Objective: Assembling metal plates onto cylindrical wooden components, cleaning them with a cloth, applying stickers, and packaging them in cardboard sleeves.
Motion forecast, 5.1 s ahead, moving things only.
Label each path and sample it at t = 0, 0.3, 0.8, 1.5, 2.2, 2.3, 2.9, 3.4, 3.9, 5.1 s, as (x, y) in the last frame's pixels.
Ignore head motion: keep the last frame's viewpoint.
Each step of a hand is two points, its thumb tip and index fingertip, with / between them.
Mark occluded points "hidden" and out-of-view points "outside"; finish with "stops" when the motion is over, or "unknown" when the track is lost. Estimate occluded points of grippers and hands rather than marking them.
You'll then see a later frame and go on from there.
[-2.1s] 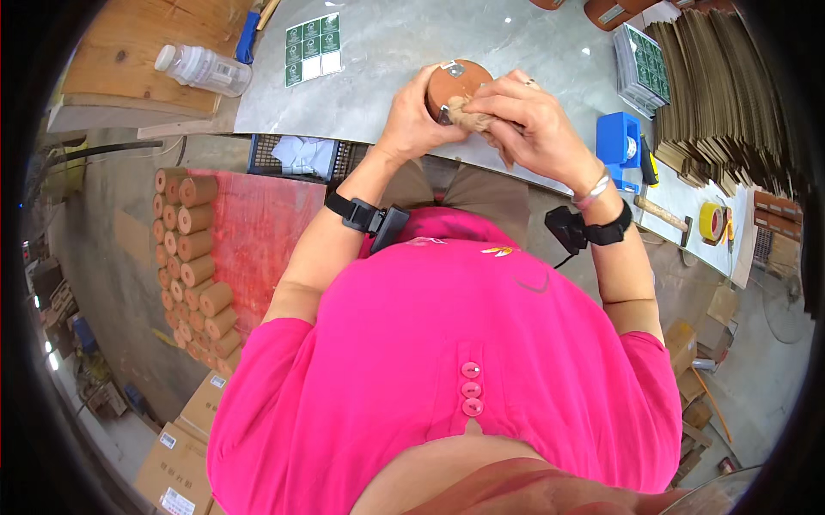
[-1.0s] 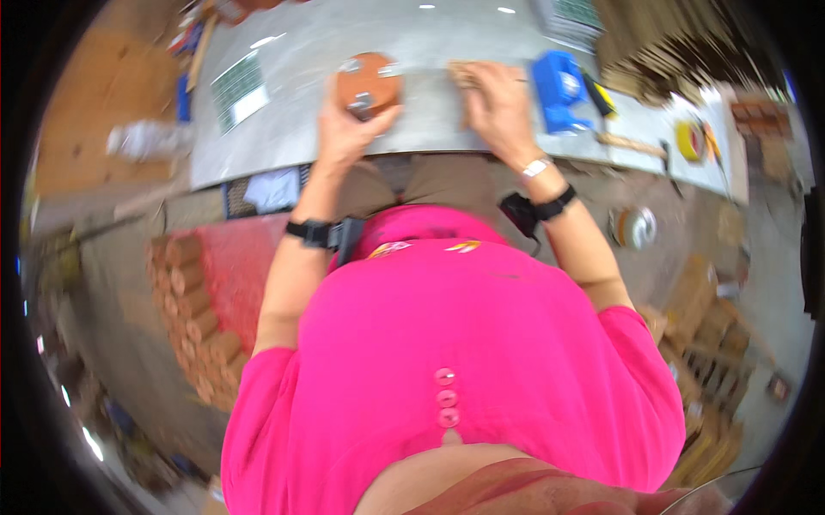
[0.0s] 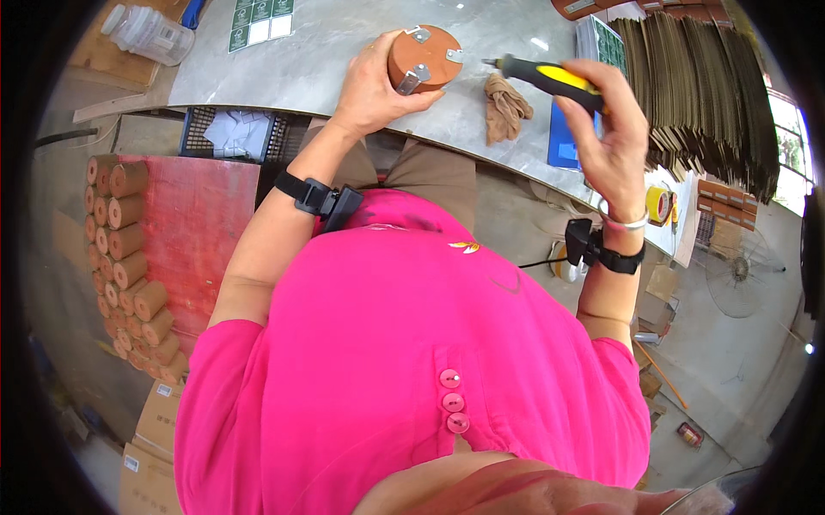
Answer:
black and yellow screwdriver: (548, 79) (501, 54) (483, 40) (485, 33) (606, 157) (598, 150) (610, 158) (610, 158) (597, 151) (472, 60)
left hand: (432, 88)/(412, 35) (436, 89)/(414, 34) (438, 91)/(415, 34) (436, 88)/(415, 33) (437, 88)/(463, 56) (437, 87)/(457, 56) (409, 90)/(436, 73) (430, 87)/(424, 28) (431, 94)/(445, 50) (438, 92)/(409, 27)
right hand: (567, 99)/(574, 69) (530, 72)/(524, 40) (517, 56)/(505, 26) (501, 29)/(517, 22) (602, 153)/(609, 157) (591, 151)/(598, 154) (613, 155)/(623, 149) (540, 113)/(556, 96) (598, 160)/(601, 157) (524, 71)/(519, 41)

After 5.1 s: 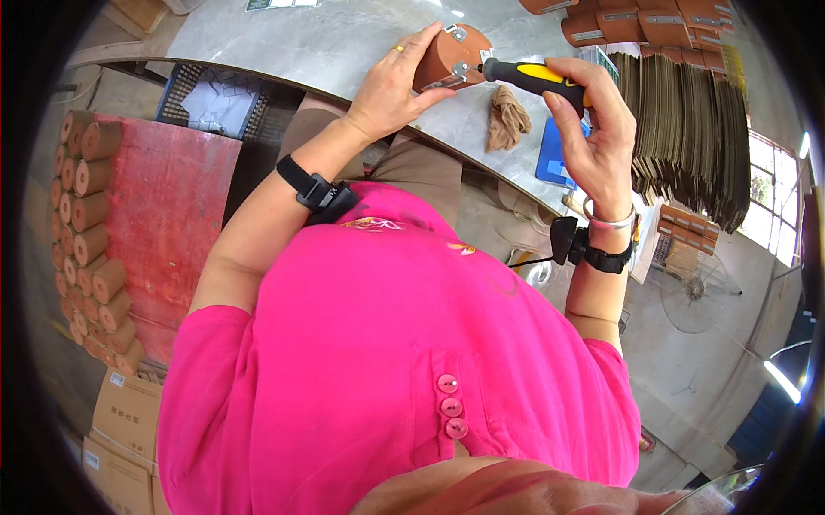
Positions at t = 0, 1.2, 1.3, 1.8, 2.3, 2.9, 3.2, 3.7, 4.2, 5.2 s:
brown wooden cylinder with metal plates: (454, 57) (449, 57) (453, 58) (458, 50) (447, 51) (468, 34) (449, 41) (445, 44) (445, 48) (444, 30)
tan cleaning cloth: (507, 120) (507, 120) (507, 120) (507, 120) (505, 117) (431, 80) (521, 80) (484, 72) (505, 108) (447, 96)
black and yellow screwdriver: (532, 79) (517, 58) (524, 59) (592, 180) (580, 177) stops
left hand: (451, 93)/(443, 26) (451, 93)/(439, 28) (452, 92)/(441, 29) (451, 78)/(439, 25) (408, 4)/(437, 25) (420, 3)/(451, 29) outside/(447, 14) (412, 2)/(452, 19) outside/(438, 16) outside/(438, 11)
right hand: (553, 93)/(557, 67) (518, 47)/(537, 42) (526, 49)/(543, 44) (593, 183)/(600, 184) (519, 123)/(533, 109) (454, 91)/(452, 67) (505, 89)/(521, 64) (479, 103)/(488, 74) (498, 126)/(511, 95) (463, 131)/(465, 109)

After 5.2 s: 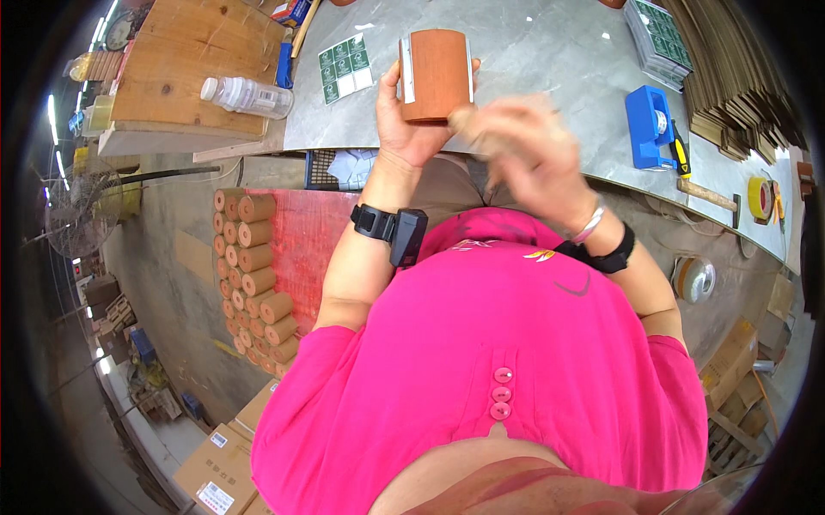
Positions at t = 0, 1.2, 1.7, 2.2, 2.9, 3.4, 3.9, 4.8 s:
brown wooden cylinder with metal plates: (436, 76) (491, 78) (497, 96) (472, 78) (474, 66) stops
tan cleaning cloth: (469, 126) (578, 108) stops
sheet of green stickers: (344, 68) (344, 68) (344, 68) (344, 68) (359, 56) (421, 70) (408, 79) (407, 78)
left hand: (390, 59)/(456, 50) (434, 50)/(474, 44) (466, 64)/(505, 62) (414, 64)/(409, 47) (356, 71)/(345, 66) (414, 91)/(409, 61) (426, 94)/(428, 74) (454, 96)/(452, 78)
right hand: (502, 149)/(482, 131) (479, 114)/(508, 65) (527, 95)/(519, 65) (484, 107)/(509, 61) (512, 101)/(540, 45) (462, 83)/(458, 82) (457, 108)/(460, 81) (478, 96)/(475, 79)

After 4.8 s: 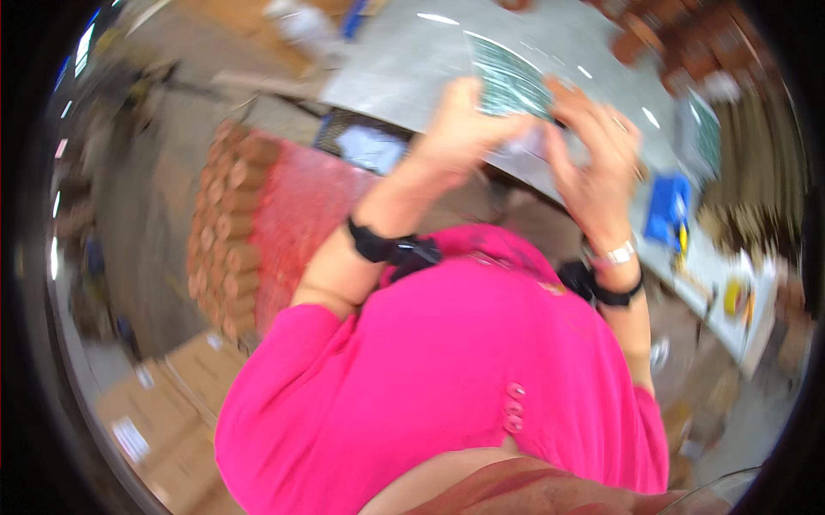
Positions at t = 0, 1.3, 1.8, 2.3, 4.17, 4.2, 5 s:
brown wooden cylinder with metal plates: (557, 95) (557, 95) (557, 95) (557, 95) (562, 108) (560, 106) (529, 112)
sheet of green stickers: (512, 88) (505, 118) (454, 62) (429, 50) stops
single green sticker: hidden hidden (606, 113) (583, 130) (615, 145) (612, 147) (543, 120)
left hand: (534, 120)/(536, 103) (534, 137)/(525, 128) (456, 79)/(455, 64) (501, 94)/(504, 56) (569, 94)/(553, 79) (560, 86)/(549, 78) (497, 71)/(533, 80)
right hand: (552, 130)/(558, 114) (551, 130)/(549, 122) (619, 117)/(617, 117) (604, 132)/(603, 137) (626, 143)/(618, 150) (625, 144)/(618, 152) (553, 113)/(557, 117)

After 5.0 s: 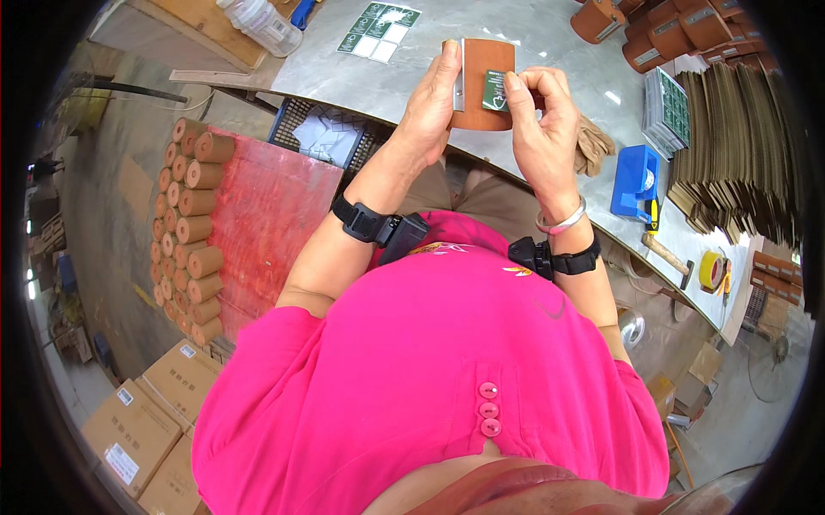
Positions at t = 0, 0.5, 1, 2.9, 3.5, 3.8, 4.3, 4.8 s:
brown wooden cylinder with metal plates: (482, 85) (484, 86) (483, 86) (445, 96) (420, 89) (484, 91) (466, 99) (511, 97)
single green sticker: (496, 90) (494, 88) (492, 85) (439, 91) (428, 80) (495, 89) (472, 91) hidden
cardboard sleeve sheet: hidden hidden hidden hidden (701, 74) (618, 50) (501, 119) (494, 135)
left hand: (446, 44)/(486, 53) (448, 44)/(486, 55) (445, 42)/(490, 55) (425, 93)/(458, 80) (413, 90)/(433, 70) (472, 96)/(495, 68) (461, 87)/(481, 91) (497, 122)/(513, 67)

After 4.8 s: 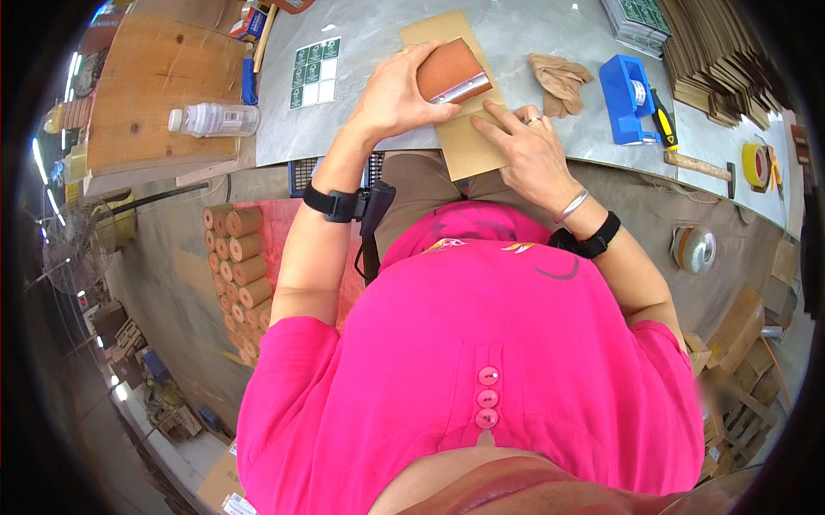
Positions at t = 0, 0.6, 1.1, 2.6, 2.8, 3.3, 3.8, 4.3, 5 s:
cardboard sleeve sheet: (462, 116) (459, 118) (459, 119) (459, 87) (461, 88) (459, 96) (450, 84) (447, 54) (463, 77)
left hand: (453, 104)/(441, 43) (456, 101)/(454, 44) (465, 100)/(460, 43) (456, 82)/(452, 63) (453, 80)/(453, 61) (443, 75)/(452, 70) (446, 66)/(456, 71) (391, 68)/(391, 66) (466, 74)/(466, 61)
right hand: (511, 152)/(481, 120) (505, 150)/(480, 122) (506, 149)/(481, 122) (465, 80)/(472, 55) (463, 81)/(468, 61) (471, 68)/(470, 49) (459, 120)/(457, 72) (446, 78)/(442, 34) (456, 49)/(460, 64)

